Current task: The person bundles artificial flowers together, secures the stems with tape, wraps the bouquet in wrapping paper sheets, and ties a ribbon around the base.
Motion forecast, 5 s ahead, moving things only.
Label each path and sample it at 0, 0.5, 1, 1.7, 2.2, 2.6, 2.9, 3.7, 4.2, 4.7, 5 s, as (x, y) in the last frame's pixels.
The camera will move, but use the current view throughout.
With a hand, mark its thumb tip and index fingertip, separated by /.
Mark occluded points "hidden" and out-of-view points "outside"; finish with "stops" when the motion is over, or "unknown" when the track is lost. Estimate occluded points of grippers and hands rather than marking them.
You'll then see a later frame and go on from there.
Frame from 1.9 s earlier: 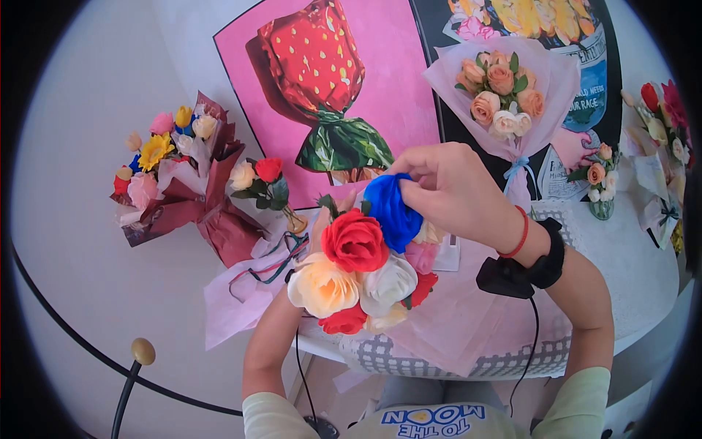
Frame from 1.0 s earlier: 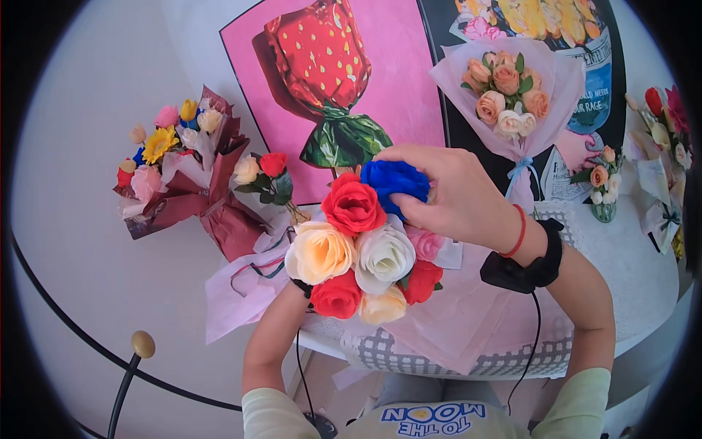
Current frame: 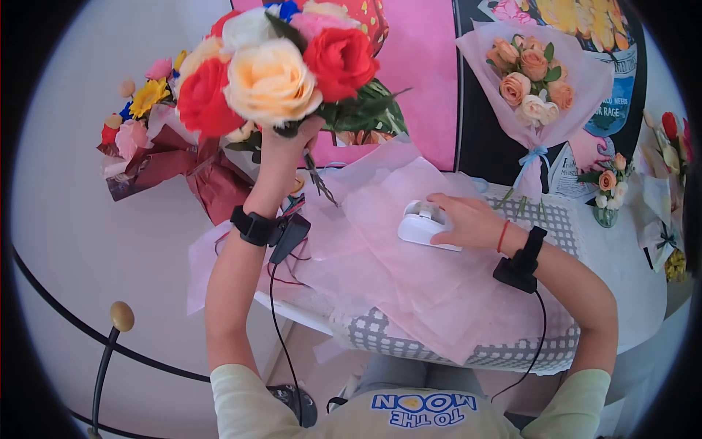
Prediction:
bunch of multicolored artificial roses: (287, 93) (244, 59) (236, 66) (253, 63) (267, 78) (439, 113) (500, 151) (452, 213) stops
white tape dispenser: (428, 227) (378, 194) (311, 196) (300, 208) (293, 216) stops
left hand: (313, 122)/(314, 128) (276, 73)/(270, 93) (258, 71)/(272, 88) (273, 83)/(298, 96) (296, 75)/(324, 92) (434, 256)/(451, 227) (393, 284)/(424, 267) (381, 300)/(412, 281) (377, 283)/(390, 275) (370, 276)/(380, 272) (375, 271)/(383, 269)
right hand: (437, 241)/(433, 202) (390, 205)/(390, 181) (317, 205)/(319, 190) (286, 213)/(289, 207) (359, 157)/(352, 155) (516, 189)/(507, 187) (569, 220)/(561, 213) (504, 260)/(506, 260) (551, 265)/(555, 251) (572, 258)/(572, 254) (575, 259)/(574, 255)

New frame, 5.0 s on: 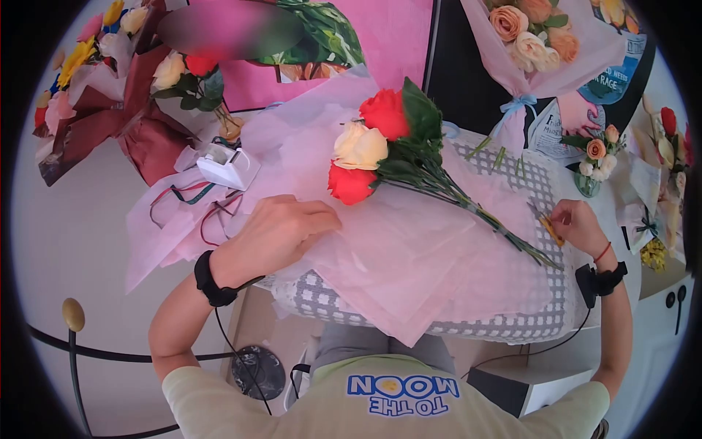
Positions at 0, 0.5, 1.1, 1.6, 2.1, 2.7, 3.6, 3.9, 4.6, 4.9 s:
bunch of multicolored artificial roses: (415, 158) (415, 158) (436, 108) (417, 143) (400, 134) (400, 134) hidden hidden (407, 152) (451, 85)
white tape dispenser: (227, 167) (227, 167) (227, 167) (227, 167) (219, 167) (227, 165) (201, 162) stops
yellow thread snips: (547, 225) hidden hidden hidden (560, 216) stops
pale lilac-pink tissue sheet: (167, 222) (167, 222) (167, 222) (168, 214) (169, 196) (155, 161) (349, 165) (358, 187) (269, 188) (284, 207)
left hand: (321, 232)/(331, 229) (323, 227)/(336, 221) (316, 235)/(335, 217) (155, 247)/(158, 237) (131, 203)/(136, 197) (93, 177)/(97, 167) (202, 158)/(201, 109) (222, 176)/(242, 153) (212, 228)/(211, 201) (225, 234)/(227, 208)
right hand: (557, 227)/(556, 222) (524, 227)/(525, 211) (501, 193)/(498, 190) (483, 208)/(485, 203) (239, 183)/(235, 165) (234, 170)/(242, 158) (445, 153)/(438, 120) (435, 176)/(427, 161) (455, 200)/(453, 175) (481, 158)/(480, 131)

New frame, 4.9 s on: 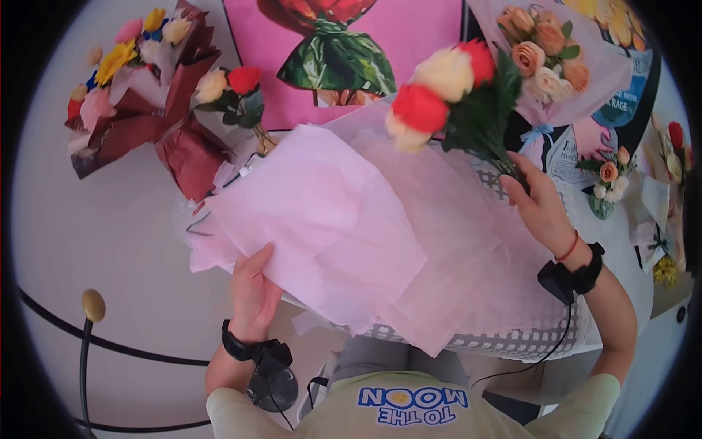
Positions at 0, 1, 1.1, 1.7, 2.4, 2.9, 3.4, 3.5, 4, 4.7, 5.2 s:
bunch of multicolored artificial roses: (477, 119) (323, 188) (323, 188) (323, 188) (384, 93) (437, 142) stops
pale lilac-pink tissue sheet: (318, 225) (345, 240) (350, 240) (362, 237) (324, 236) (267, 217) (248, 224) (248, 221) (271, 233) (348, 239) (353, 265)
translucent pink wrapping sheet: (444, 225) (444, 225) (444, 225) (444, 225) (444, 225) (444, 225) (394, 224) (391, 221) (445, 157) (430, 242) (438, 245)
left hand: (267, 244)/(268, 221) (305, 275)/(319, 238) (314, 276)/(326, 241) (295, 253)/(321, 226) (233, 246)/(251, 224) (191, 258)/(210, 231) (186, 260)/(199, 233) (187, 262)/(198, 236) (203, 261)/(217, 236) (272, 260)/(291, 239) (299, 281)/(305, 260)
right hand: (502, 184)/(502, 160) (403, 217)/(406, 180) (409, 205)/(416, 173) (404, 220)/(408, 201) (467, 164)/(461, 150) (480, 197)/(482, 180) (387, 261)/(397, 240) (378, 252)/(388, 239) (468, 125)/(464, 124) (485, 194)/(471, 204) (497, 190)/(492, 191)

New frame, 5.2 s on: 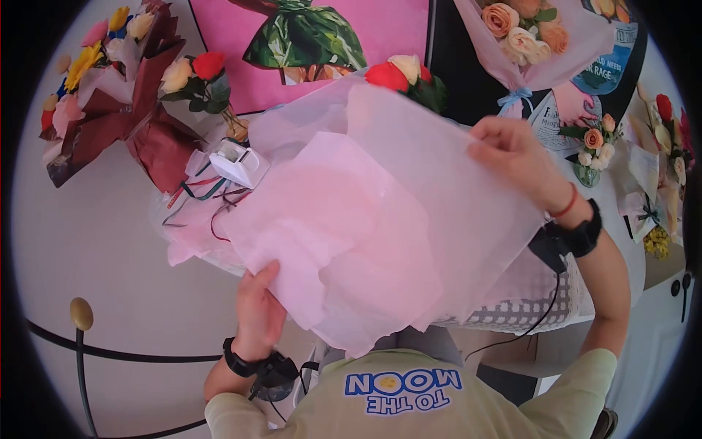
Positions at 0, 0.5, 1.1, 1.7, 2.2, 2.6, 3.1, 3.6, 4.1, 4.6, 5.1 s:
bunch of multicolored artificial roses: (417, 88) (417, 88) (417, 88) (417, 88) (417, 88) (417, 88) (417, 88) (417, 88) (417, 88) (417, 88) (419, 113)
pale lilac-pink tissue sheet: (324, 241) (311, 245) (320, 260) (315, 246) (312, 230) (320, 225) (340, 223) (350, 219) (351, 210) (334, 168) (280, 176)
translucent pink wrapping sheet: (411, 214) (339, 223) (326, 253) (325, 246) (320, 228) (326, 224) (348, 223) (359, 220) (361, 211) (345, 170) (289, 177)
left hand: (272, 263)/(278, 241) (277, 270)/(299, 251) (290, 276)/(301, 251) (268, 274)/(279, 245) (232, 230)/(229, 204) (217, 210)/(210, 193) (224, 212)/(216, 217) (229, 203)/(220, 211) (218, 183)/(211, 199) (292, 237)/(298, 207) (256, 227)/(248, 207)
right hand: (474, 154)/(469, 155) (358, 272)/(344, 254) (353, 280)/(357, 258) (381, 197)/(374, 191) (384, 176)/(383, 173) (390, 172)/(383, 164) (393, 178)/(388, 171) (397, 183)/(388, 171) (402, 179)/(392, 164) (399, 135)/(391, 126) (459, 159)/(473, 147)

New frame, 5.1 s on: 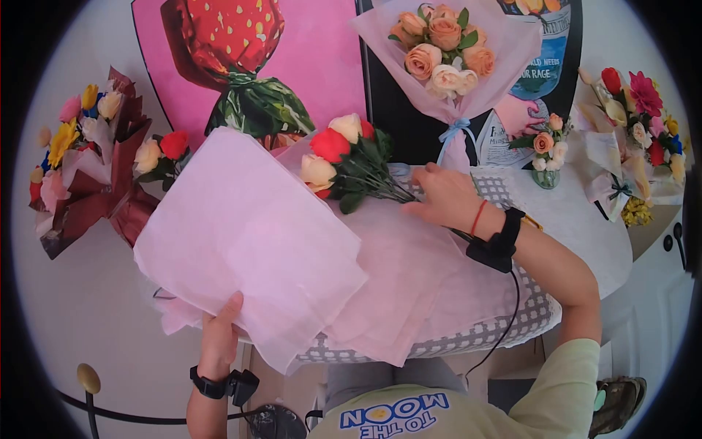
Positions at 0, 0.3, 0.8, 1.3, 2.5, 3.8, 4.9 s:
bunch of multicolored artificial roses: (362, 170) (361, 148) (243, 155) (271, 215) (264, 223) (252, 242) (217, 147)
pale lilac-pink tissue sheet: (250, 247) (250, 249) (266, 242) (294, 264) (296, 267) (293, 269) (256, 185)
translucent pink wrapping sheet: (258, 247) (258, 248) (278, 245) (306, 266) (306, 269) (303, 256) (275, 168)
left hand: (236, 295)/(228, 277) (244, 295)/(239, 277) (254, 258)/(254, 243) (280, 269)/(293, 259) (296, 292)/(310, 275) (277, 254)/(316, 245) (303, 185)/(321, 183)
right hand: (407, 203)/(421, 188) (408, 198)/(417, 187) (314, 225)/(332, 211) (328, 252)/(338, 239) (349, 204)/(355, 191) (337, 254)/(334, 252) (322, 212)/(318, 200)

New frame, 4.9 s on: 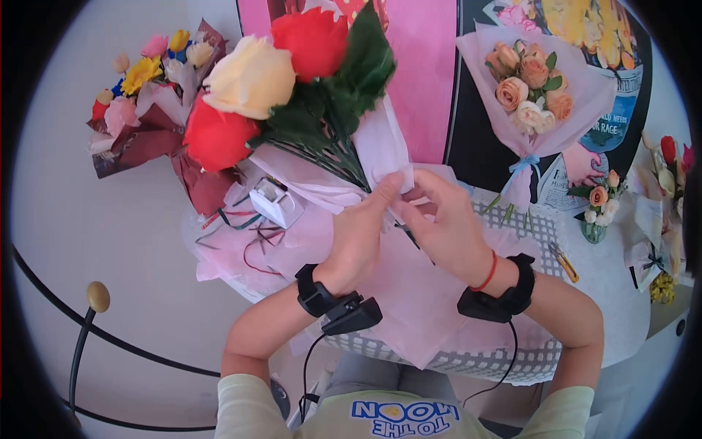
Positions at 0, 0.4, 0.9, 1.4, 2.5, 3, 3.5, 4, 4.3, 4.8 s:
bunch of multicolored artificial roses: (313, 121) (356, 81) (390, 91) (379, 88) (478, 137) (504, 161) (469, 93) (377, 30) (354, 37) (357, 45)
pale lilac-pink tissue sheet: (346, 165) (355, 117) (370, 6) (352, 10) (450, 41) (473, 40) (404, 66) (333, 66) (314, 82) (330, 105)
translucent pink wrapping sheet: (367, 154) (376, 118) outside outside (459, 16) (475, 7) (389, 51) (322, 66) (302, 81) (319, 104)
left hand: (391, 176)/(403, 180) (408, 155)/(411, 157) (420, 161)/(431, 165) (412, 178)/(413, 173) (452, 198)/(450, 144) (461, 211)/(467, 158) (448, 178)/(432, 129) (399, 135)/(408, 155) (357, 97)/(412, 109) (317, 106)/(355, 99)

